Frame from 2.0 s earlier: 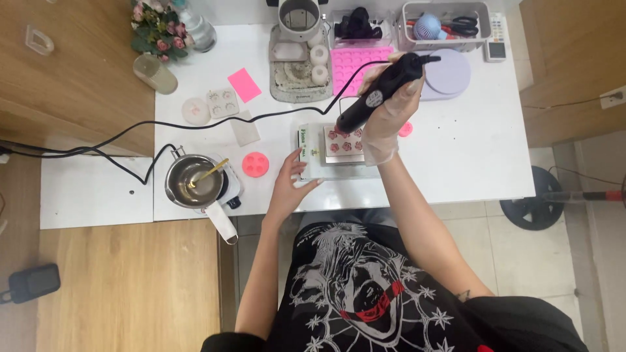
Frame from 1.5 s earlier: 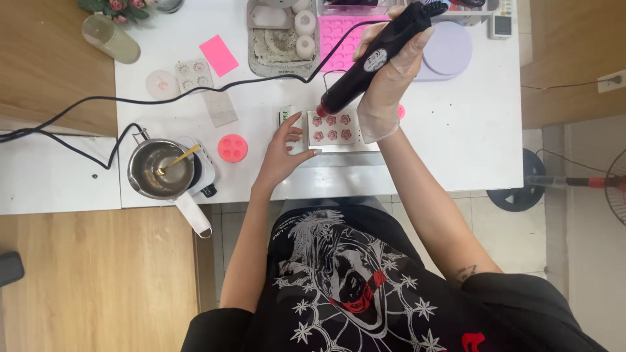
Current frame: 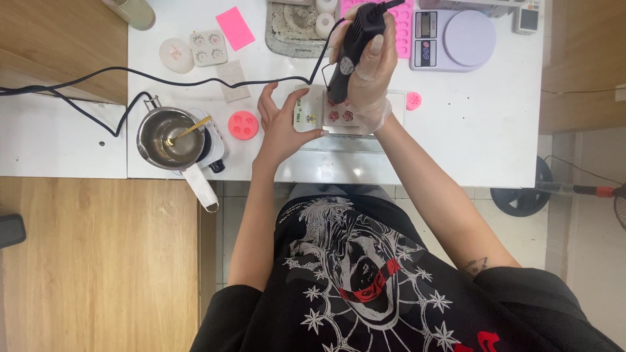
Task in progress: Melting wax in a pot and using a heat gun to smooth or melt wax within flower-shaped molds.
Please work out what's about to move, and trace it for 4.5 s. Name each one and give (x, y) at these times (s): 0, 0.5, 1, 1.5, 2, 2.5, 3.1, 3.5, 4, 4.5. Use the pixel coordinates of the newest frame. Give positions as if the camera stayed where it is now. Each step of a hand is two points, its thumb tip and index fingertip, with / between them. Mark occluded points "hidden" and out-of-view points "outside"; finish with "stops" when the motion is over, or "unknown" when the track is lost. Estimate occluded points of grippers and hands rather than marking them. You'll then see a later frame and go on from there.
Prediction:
black heat gun with red nozzle: (353, 52) (350, 58) (354, 58) (359, 52) (363, 51) (368, 52) (397, 56) (403, 67) (406, 66) (421, 69)
left hand: (325, 136)/(307, 93) (323, 138)/(301, 89) (325, 138)/(301, 93) (324, 137)/(300, 96) (320, 137)/(300, 99) (316, 139)/(298, 105) (310, 160)/(291, 132) (316, 163)/(299, 134) (322, 157)/(304, 130) (333, 126)/(316, 102)
right hand: (379, 41)/(353, 19) (374, 47)/(351, 24) (380, 51)/(357, 26) (389, 43)/(364, 18) (392, 40)/(367, 17) (400, 40)/(376, 16) (453, 34)/(425, 18) (459, 56)/(434, 34) (462, 58)/(439, 33) (484, 63)/(458, 39)

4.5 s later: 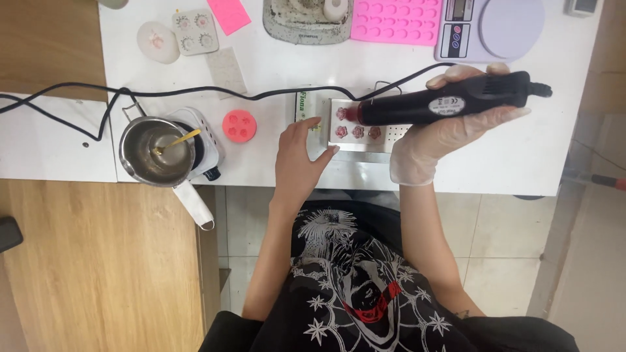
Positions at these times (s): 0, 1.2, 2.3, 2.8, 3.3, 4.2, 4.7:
black heat gun with red nozzle: (438, 104) (448, 110) (292, 133) (276, 131) stops
left hand: (335, 149)/(317, 122) (320, 182)/(305, 175) (201, 159)/(220, 115) (191, 168)/(194, 130) (196, 167)/(194, 132) (197, 165)/(205, 131) (197, 164)/(199, 133)
right hand: (516, 110)/(487, 70) (513, 122)/(500, 86) (249, 183)/(244, 137) (230, 180)/(220, 133) (232, 183)/(227, 137) stops

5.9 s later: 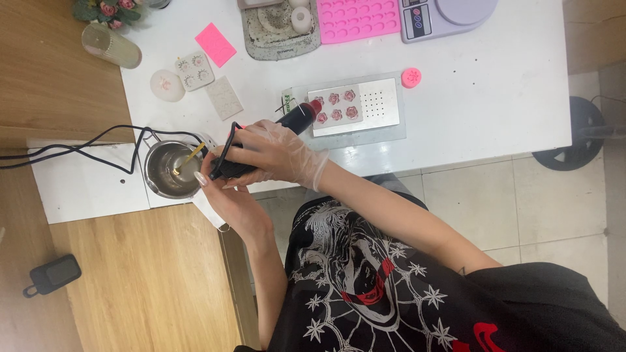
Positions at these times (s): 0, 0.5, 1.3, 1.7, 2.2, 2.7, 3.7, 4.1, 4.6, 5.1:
black heat gun with red nozzle: (266, 139) (265, 139) (265, 139) (266, 138) (268, 138) (267, 137) (267, 136) (334, 45) (368, 50) (377, 55)
left hand: (199, 180)/(212, 152) (199, 180)/(213, 153) (200, 180)/(215, 153) (202, 180)/(215, 154) (205, 179)/(217, 154) (205, 179)/(218, 154) (210, 177)/(222, 157) (219, 176)/(229, 164) (233, 171)/(238, 162) (243, 167)/(247, 161)
right hand: (230, 188)/(215, 148) (230, 188)/(214, 148) (231, 188)/(214, 149) (232, 186)/(216, 149) (232, 184)/(218, 149) (233, 186)/(218, 149) (234, 179)/(221, 141) (339, 40)/(343, 3) (409, 25)/(395, 7) (427, 30)/(406, 18)

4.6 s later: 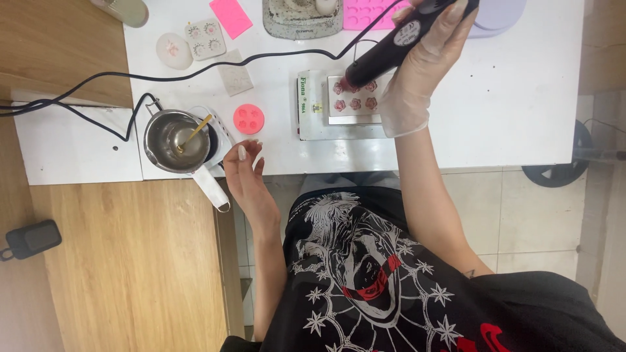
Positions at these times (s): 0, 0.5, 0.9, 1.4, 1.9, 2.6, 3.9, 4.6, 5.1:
black heat gun with red nozzle: (403, 39) (412, 46) (415, 43) (414, 45) (416, 42) (423, 45) (418, 51) stops
left hand: (240, 153)/(246, 145) (252, 151)/(255, 145) (263, 152)/(263, 146) (264, 152)/(264, 146) (268, 153)/(269, 148) (260, 151)/(262, 146) (263, 153)/(262, 147) stops
right hand: (453, 16)/outside (472, 23)/(446, 10) (472, 23)/(450, 8) (469, 30)/(450, 13) (469, 27)/(457, 7) (479, 31)/(470, 8) (472, 38)/(470, 9) (469, 40)/(462, 15) (468, 42)/(462, 14)

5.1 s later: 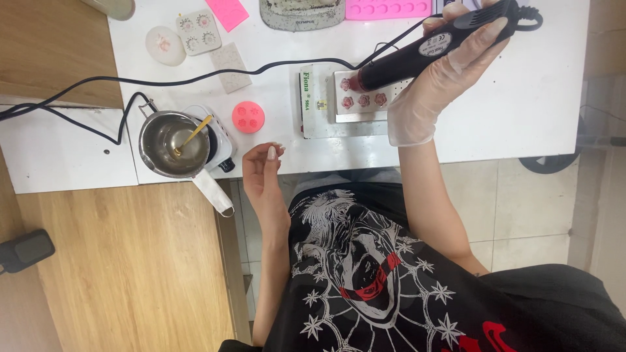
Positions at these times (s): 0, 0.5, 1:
right hand: (489, 38)/(480, 7) (489, 36)/(483, 2) (463, 35)/(459, 8)

